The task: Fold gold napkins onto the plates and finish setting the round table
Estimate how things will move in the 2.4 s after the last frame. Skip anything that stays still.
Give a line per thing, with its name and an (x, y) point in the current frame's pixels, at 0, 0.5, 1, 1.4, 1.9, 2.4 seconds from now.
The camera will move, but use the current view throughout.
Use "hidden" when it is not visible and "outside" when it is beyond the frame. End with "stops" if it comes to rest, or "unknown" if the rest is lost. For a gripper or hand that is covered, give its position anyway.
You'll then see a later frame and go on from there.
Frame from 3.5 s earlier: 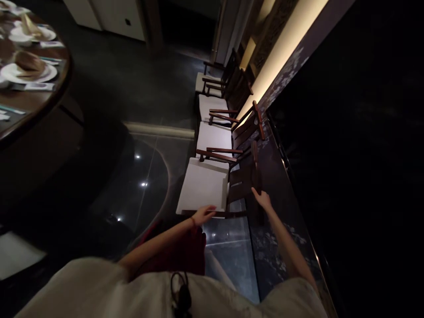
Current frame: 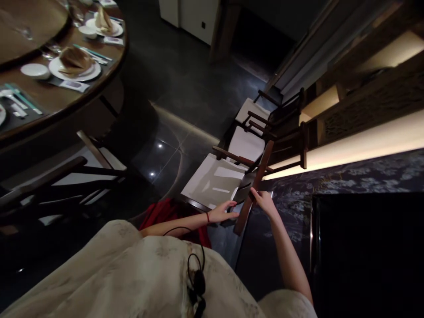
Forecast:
dark wooden armchair with white seat: (224, 184) (196, 158) (167, 130) (141, 101) (146, 94) (156, 84)

